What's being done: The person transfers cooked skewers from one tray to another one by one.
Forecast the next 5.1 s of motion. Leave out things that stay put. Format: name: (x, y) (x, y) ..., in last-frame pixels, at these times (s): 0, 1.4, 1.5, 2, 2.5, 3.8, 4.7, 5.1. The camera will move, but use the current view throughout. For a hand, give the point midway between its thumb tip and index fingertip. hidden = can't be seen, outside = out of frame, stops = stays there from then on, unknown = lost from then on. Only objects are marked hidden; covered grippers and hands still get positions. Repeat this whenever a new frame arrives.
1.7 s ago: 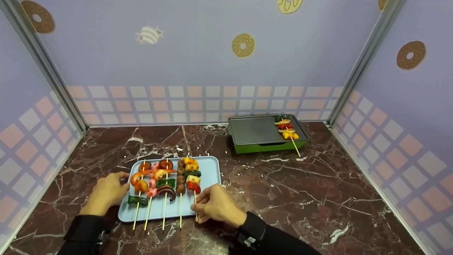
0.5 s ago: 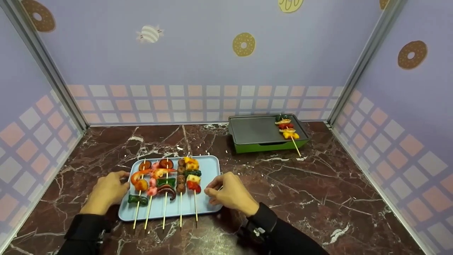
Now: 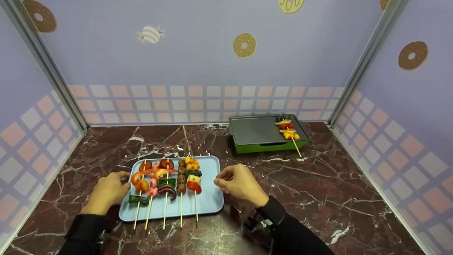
right hand: (213, 179) (238, 159) (240, 157) (253, 149) (265, 143) (293, 145) stops

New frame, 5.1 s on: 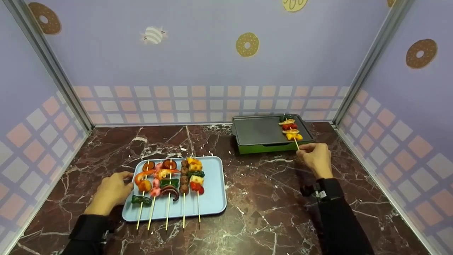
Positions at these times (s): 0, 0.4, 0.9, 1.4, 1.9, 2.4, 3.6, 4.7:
skewer with green, red and yellow peppers and pale slices: (291, 131) (290, 131) (288, 131) (286, 130) (285, 128) (280, 129) (267, 132) (252, 138)
right hand: (296, 147) (294, 148) (290, 148) (288, 147) (286, 146) (281, 148) (269, 154) (256, 162)

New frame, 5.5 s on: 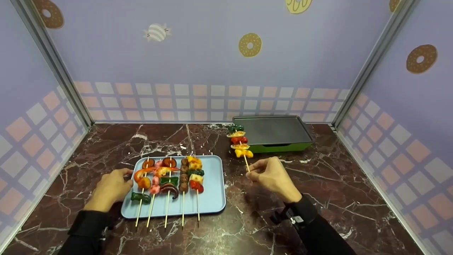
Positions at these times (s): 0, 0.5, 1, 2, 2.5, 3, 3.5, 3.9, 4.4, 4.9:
skewer with green, red and yellow peppers and pale slices: (241, 146) (232, 153) (226, 160) (213, 175) (210, 179) (213, 182) stops
right hand: (246, 172) (239, 179) (233, 186) (219, 201) (214, 207) (211, 209) (214, 204) (223, 195) (240, 180) (257, 168)

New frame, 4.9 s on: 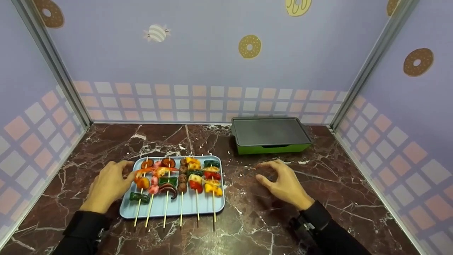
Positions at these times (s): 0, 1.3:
left hand: (133, 165) (156, 164)
right hand: (256, 169) (286, 162)

